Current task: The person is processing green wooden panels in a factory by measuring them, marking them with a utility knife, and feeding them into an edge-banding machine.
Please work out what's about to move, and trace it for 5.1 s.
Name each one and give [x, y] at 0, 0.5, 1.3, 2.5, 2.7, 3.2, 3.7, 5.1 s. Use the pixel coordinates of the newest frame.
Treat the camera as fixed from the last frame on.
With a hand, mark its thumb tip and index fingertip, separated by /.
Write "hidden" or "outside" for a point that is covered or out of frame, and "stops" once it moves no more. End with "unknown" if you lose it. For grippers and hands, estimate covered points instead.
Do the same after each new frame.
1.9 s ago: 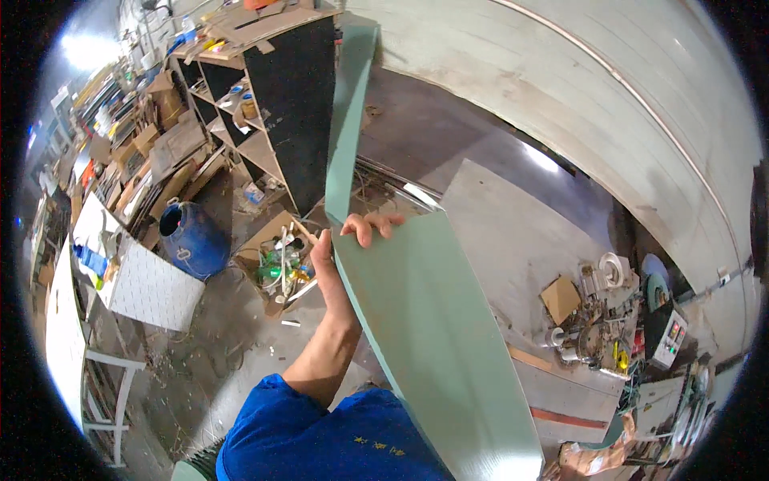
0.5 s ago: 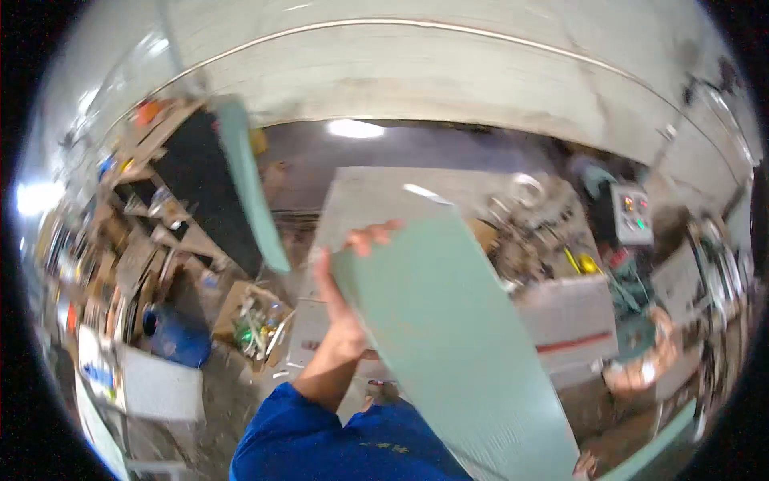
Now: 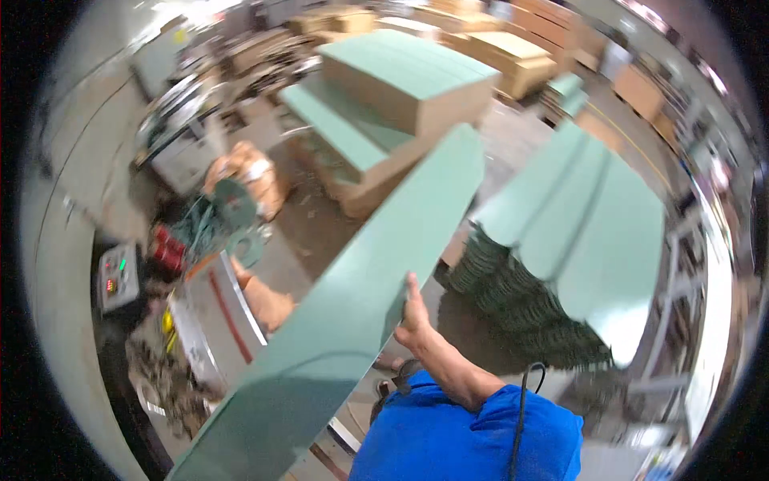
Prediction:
long green wooden panel: [354, 307] [481, 284] [527, 173] [537, 178] [527, 214] [527, 214] hidden hidden
long green wooden panel: [330, 125] [330, 125] [330, 125] [330, 125] [330, 125] [330, 125] [318, 123] [271, 238]
left hand: outside [229, 394]/[228, 386] [440, 221]/[433, 223] [443, 249]/[435, 257] [407, 261]/[402, 268] [348, 254]/[350, 262] [366, 204]/[365, 216] [340, 423]/[352, 426]
right hand: [410, 273]/[387, 281] [487, 300]/[477, 302] [539, 180]/[537, 187] [527, 238]/[529, 238] [454, 213]/[455, 214] [367, 179]/[367, 177] [353, 165]/[354, 154] [268, 159]/[266, 176]

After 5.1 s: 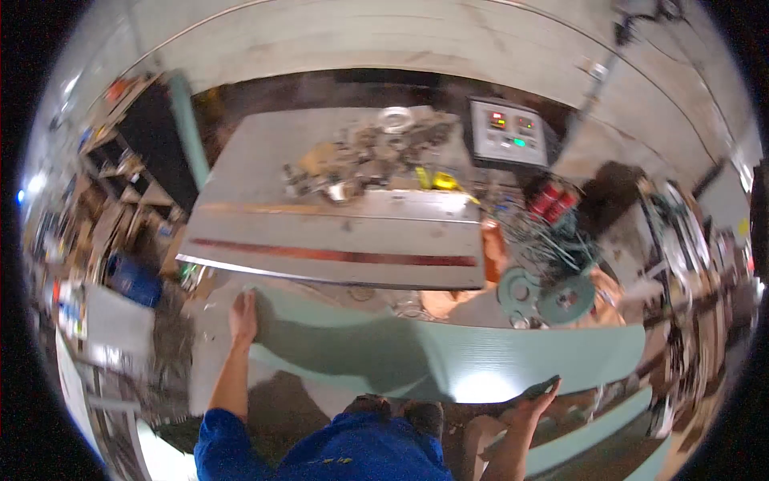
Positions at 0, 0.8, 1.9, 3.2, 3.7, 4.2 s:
long green wooden panel: [451, 358] [432, 282] [423, 258] [357, 257] stops
yellow utility knife: [423, 178] [423, 178] [423, 178] [431, 175] [307, 221] [228, 202]
left hand: [251, 292]/[251, 296] [309, 225]/[294, 217] [305, 224]/[292, 211] [302, 327]/[291, 315] [226, 274]/[223, 263] [204, 239]/[201, 230]
right hand: [559, 381]/[546, 368] [536, 324]/[525, 323] [541, 288]/[559, 306] [428, 182]/[438, 177] [307, 206]/[309, 211] [225, 199]/[230, 196]

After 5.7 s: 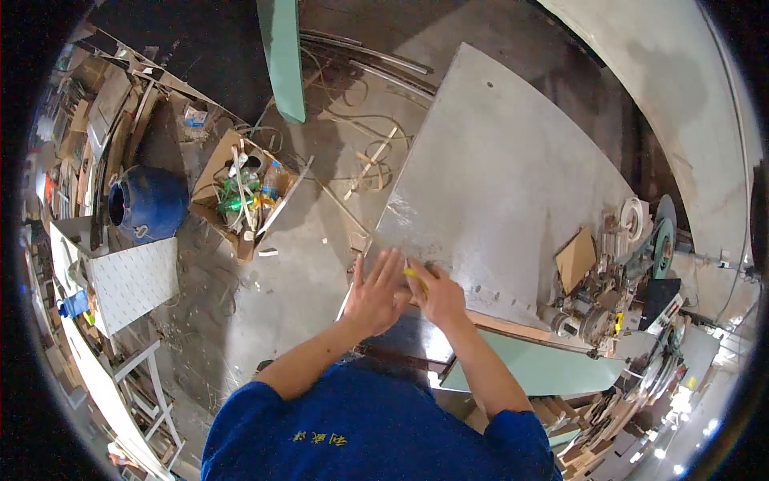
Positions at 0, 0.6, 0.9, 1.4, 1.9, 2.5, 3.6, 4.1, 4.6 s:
yellow utility knife: [413, 277] [427, 188] [422, 284] [445, 273] [427, 284] [441, 285] [423, 286] [437, 299] hidden
left hand: [407, 284]/[400, 248] [419, 208]/[415, 173] [369, 255]/[354, 217] [291, 252]/[281, 231] [409, 307]/[421, 271] [303, 237]/[293, 213] [413, 297]/[416, 263] [418, 311]/[430, 280] [409, 294]/[425, 266]
right hand: [414, 272]/[415, 253] [426, 202]/[431, 185] [425, 279]/[418, 288] [451, 277]/[440, 270] [427, 288]/[429, 272] [441, 292]/[441, 278] [423, 279]/[424, 264] [438, 297]/[439, 281] [431, 285]/[434, 270]

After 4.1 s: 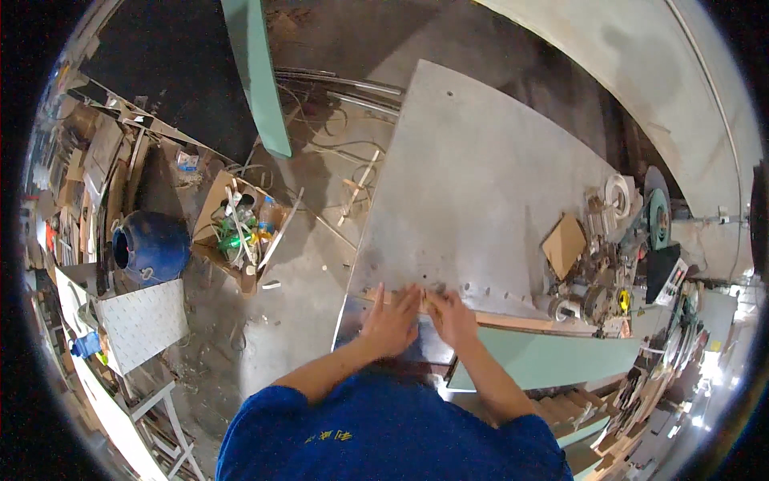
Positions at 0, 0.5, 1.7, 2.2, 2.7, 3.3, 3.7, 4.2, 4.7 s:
long green wooden panel: [553, 360] [553, 360] [553, 360] [553, 360] [553, 360] [585, 362] [589, 361] [591, 347] [608, 350]
yellow utility knife: [429, 303] hidden [554, 414] [598, 369] [619, 282] stops
left hand: [413, 317]/[420, 287] [402, 302]/[414, 274] [559, 395]/[546, 399] [564, 382]/[552, 386] [479, 397]/[473, 393] [487, 380]/[472, 380] [495, 358]/[483, 352] [529, 333]/[530, 318] [521, 327]/[521, 312]
right hand: [430, 303]/[430, 287] [422, 291]/[423, 277] [558, 412]/[548, 406] [599, 366]/[594, 358] [611, 331]/[620, 324] [617, 362]/[615, 370] stops

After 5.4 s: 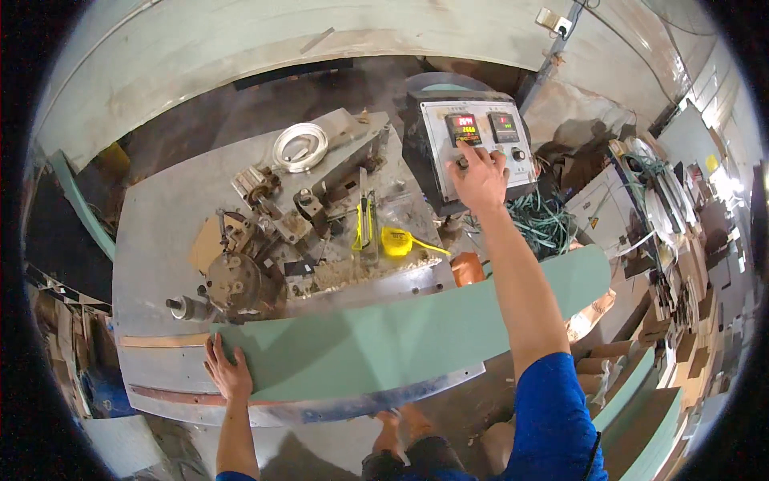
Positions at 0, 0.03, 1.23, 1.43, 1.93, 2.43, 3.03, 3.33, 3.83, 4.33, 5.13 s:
long green wooden panel: [429, 335] [430, 334] [432, 333] [434, 334] [397, 337] [391, 335] [384, 340] [391, 335] [384, 355] [382, 353] [357, 350]
left hand: [236, 351]/[215, 334] [237, 351]/[216, 334] [236, 350]/[216, 333] [237, 352]/[216, 336] [244, 344]/[220, 328] [244, 345]/[222, 330] [244, 348]/[220, 332] [242, 346]/[218, 329] [248, 349]/[221, 331] [256, 345]/[225, 328] [228, 342]/[201, 329]
right hand: [451, 165]/[462, 143] [452, 164]/[462, 141] [450, 163]/[463, 138] [449, 164]/[462, 140] [538, 309]/[562, 306] [535, 300]/[554, 303] [542, 302]/[554, 306] [560, 296]/[561, 292] [571, 325]/[570, 324] [575, 323]/[570, 324] [568, 315]/[567, 313]

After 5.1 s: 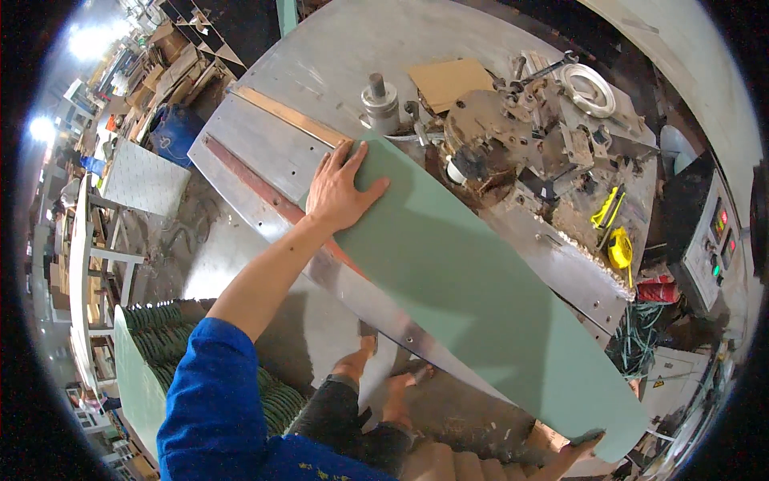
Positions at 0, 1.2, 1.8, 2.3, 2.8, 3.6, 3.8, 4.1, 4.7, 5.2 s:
long green wooden panel: [487, 303] [437, 272] [439, 264] [417, 240] [373, 208] [343, 185] [338, 182] [329, 177] [312, 160] [291, 132]
left hand: [383, 181]/[361, 142] [407, 329]/[446, 292] [363, 281]/[402, 241] [330, 250]/[367, 207] [303, 215]/[338, 180] [269, 185]/[301, 148] [260, 178]/[291, 143] [252, 166]/[280, 133] [236, 146]/[261, 115] [261, 76]/[265, 44]
right hand: [604, 433]/[602, 430] [562, 423]/[566, 438] [578, 430]/[618, 412] [563, 422]/[611, 397] [537, 424]/[584, 405] [494, 408]/[549, 387] [487, 401]/[538, 381] [472, 389]/[523, 372] [435, 361]/[494, 347] [405, 336]/[463, 318]

